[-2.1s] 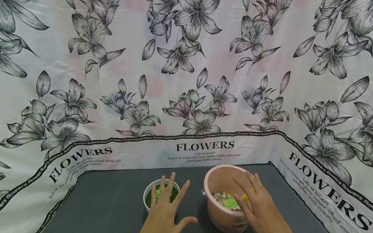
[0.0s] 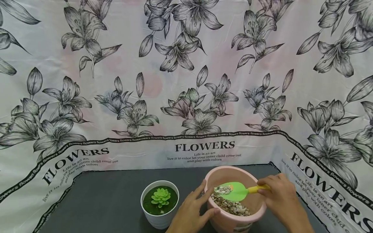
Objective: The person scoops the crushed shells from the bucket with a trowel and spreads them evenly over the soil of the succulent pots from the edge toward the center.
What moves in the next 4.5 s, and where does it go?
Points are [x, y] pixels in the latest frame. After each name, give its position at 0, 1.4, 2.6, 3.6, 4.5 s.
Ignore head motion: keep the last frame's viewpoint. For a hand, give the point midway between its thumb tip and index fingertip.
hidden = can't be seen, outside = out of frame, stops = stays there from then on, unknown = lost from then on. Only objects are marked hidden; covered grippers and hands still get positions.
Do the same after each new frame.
green trowel with yellow handle: [244, 191] [188, 191] [165, 195] [201, 178] [244, 189]
left hand: [220, 197] [154, 193] [161, 205] [162, 205] [220, 193]
right hand: [258, 187] [203, 185] [177, 187] [215, 173] [254, 184]

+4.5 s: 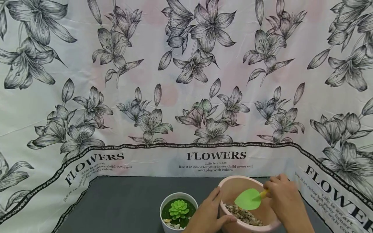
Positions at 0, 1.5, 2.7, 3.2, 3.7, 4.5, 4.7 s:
green trowel with yellow handle: [256, 197] [249, 199] [247, 196] [220, 194] [198, 198] [184, 205] [184, 206]
left hand: [232, 200] [230, 203] [208, 196] [180, 200] [168, 206] [173, 214] [173, 212]
right hand: [267, 192] [264, 195] [264, 193] [236, 190] [213, 193] [194, 200] [193, 200]

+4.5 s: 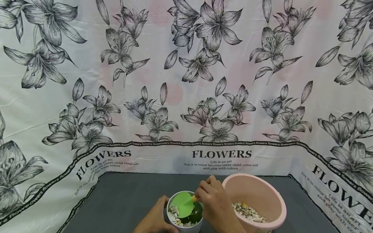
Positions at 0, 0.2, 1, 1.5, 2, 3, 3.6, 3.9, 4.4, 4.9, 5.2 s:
green trowel with yellow handle: [189, 201] [189, 202] [195, 201] [220, 189] [263, 195] [249, 204] [256, 203] [264, 201] [264, 198] [253, 196] [235, 195]
left hand: [179, 210] [178, 209] [182, 211] [184, 200] [214, 192] [238, 203] [237, 202] [236, 201] [234, 200] [211, 194] [198, 196]
right hand: [199, 197] [198, 197] [207, 196] [234, 187] [274, 191] [257, 200] [272, 198] [282, 197] [284, 195] [271, 193] [253, 192]

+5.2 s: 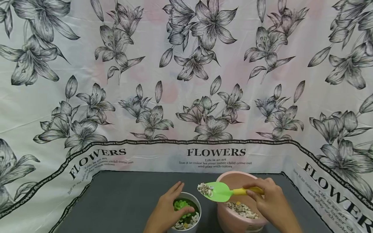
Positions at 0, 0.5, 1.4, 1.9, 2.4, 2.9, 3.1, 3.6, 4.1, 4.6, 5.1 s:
green trowel with yellow handle: [228, 192] [204, 199] [185, 207] [184, 204] [189, 202] [216, 187] [231, 180] [257, 194] [249, 203] [244, 201] [246, 201]
left hand: [192, 193] [177, 200] [175, 210] [175, 211] [177, 211] [188, 201] [197, 192] [226, 194] [231, 200] stops
right hand: [246, 189] [220, 192] [199, 202] [199, 199] [205, 196] [230, 184] [247, 180] [269, 192] [258, 201] [252, 200] [260, 197]

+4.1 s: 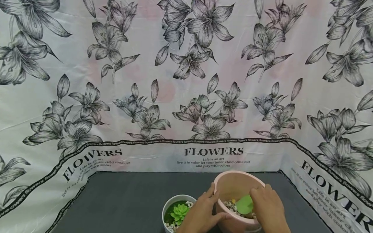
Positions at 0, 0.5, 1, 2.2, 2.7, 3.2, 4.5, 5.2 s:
green trowel with yellow handle: [248, 203] [242, 201] [244, 201] [250, 196] [233, 197] [220, 200] [185, 210] [184, 211]
left hand: [229, 200] [229, 200] [229, 200] [210, 193] [189, 195] [178, 200] [175, 210] [175, 215]
right hand: [257, 201] [250, 200] [258, 196] [269, 193] [252, 193] [240, 195] [201, 207] [201, 204]

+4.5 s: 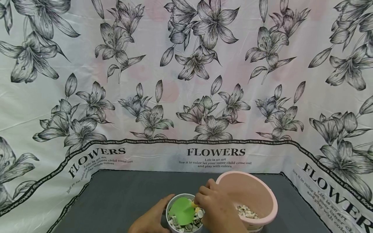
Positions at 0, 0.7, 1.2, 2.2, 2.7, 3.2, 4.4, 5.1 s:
green trowel with yellow handle: [189, 208] [188, 209] [209, 191] [252, 200] [248, 203] [244, 203] [258, 204] [236, 202]
left hand: [178, 209] [177, 214] [182, 207] [231, 200] [231, 203] [230, 202] [229, 198] [192, 192]
right hand: [204, 206] [204, 203] [224, 191] [259, 195] [262, 201] [255, 195] [282, 201] [256, 196]

